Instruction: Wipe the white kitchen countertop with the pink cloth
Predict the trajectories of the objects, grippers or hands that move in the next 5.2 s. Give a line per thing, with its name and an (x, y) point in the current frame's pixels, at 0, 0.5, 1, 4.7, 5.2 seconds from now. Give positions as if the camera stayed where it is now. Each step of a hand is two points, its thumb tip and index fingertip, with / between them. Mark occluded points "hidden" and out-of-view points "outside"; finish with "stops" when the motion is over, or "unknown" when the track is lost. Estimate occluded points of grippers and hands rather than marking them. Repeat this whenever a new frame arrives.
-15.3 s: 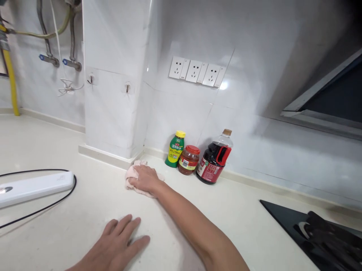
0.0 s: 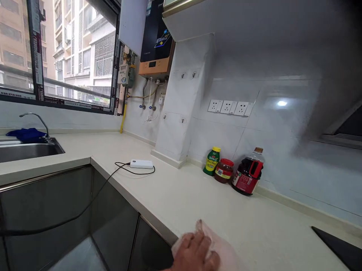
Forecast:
pink cloth: hidden hidden (193, 241) (227, 259) (275, 268)
left hand: (215, 261)/(213, 255) outside/(235, 260) (182, 210)/(183, 203) stops

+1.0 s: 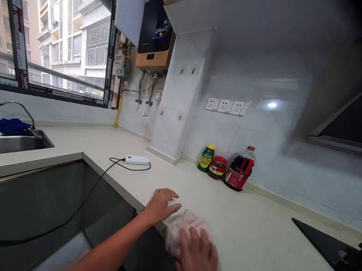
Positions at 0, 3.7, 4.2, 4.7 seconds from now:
pink cloth: (188, 235) (219, 251) (261, 257) (303, 262)
right hand: (177, 243)/(174, 228) outside/(229, 254) unknown

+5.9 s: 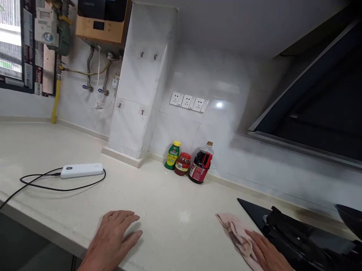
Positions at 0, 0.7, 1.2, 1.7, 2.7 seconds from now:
pink cloth: (240, 237) (133, 220) (176, 213) (236, 210) outside
left hand: (138, 233)/(140, 221) (130, 221)/(131, 202) (130, 220)/(131, 213) (132, 221)/(130, 215) (139, 224)/(137, 217)
right hand: (250, 251)/(243, 241) (121, 234)/(125, 208) (181, 209)/(176, 205) (233, 209)/(237, 208) outside/(255, 270)

